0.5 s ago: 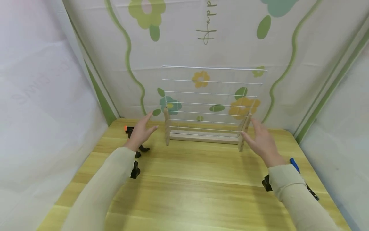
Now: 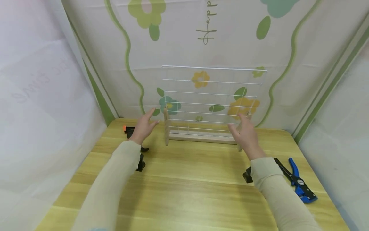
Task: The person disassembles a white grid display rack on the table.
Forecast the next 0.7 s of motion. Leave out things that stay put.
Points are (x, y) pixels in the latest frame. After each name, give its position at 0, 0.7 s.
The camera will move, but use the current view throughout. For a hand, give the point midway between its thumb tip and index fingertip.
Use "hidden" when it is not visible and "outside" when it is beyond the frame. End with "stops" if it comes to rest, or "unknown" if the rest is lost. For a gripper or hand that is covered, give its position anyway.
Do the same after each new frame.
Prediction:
right hand: (235, 118) (218, 112)

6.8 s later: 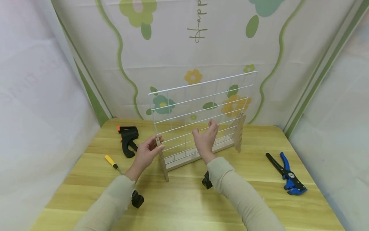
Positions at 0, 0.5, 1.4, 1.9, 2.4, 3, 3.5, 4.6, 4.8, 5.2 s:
white wire grid panel: (204, 120) (203, 122) (204, 122) (203, 121) (203, 121) (207, 111) (206, 111) (204, 104) (205, 104) (205, 101)
right hand: (203, 125) (203, 126) (203, 122) (202, 121) (203, 122) (207, 111) (206, 111) (205, 104) (205, 103) (206, 101)

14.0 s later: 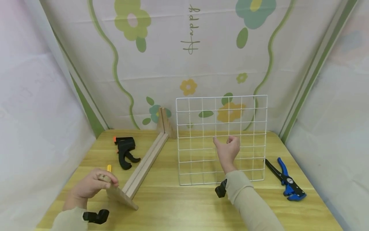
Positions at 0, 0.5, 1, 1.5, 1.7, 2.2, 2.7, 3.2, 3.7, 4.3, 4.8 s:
white wire grid panel: (222, 136) (223, 137) (221, 145) (221, 154) (221, 157) (221, 160) (221, 162) stops
wooden rack base: (149, 160) (153, 160) (155, 159) (158, 157) stops
left hand: (112, 186) (124, 184) (132, 183) (137, 182) (137, 182) (141, 183) (145, 183) stops
right hand: (222, 139) (221, 138) (219, 144) (217, 151) (217, 153) (217, 156) stops

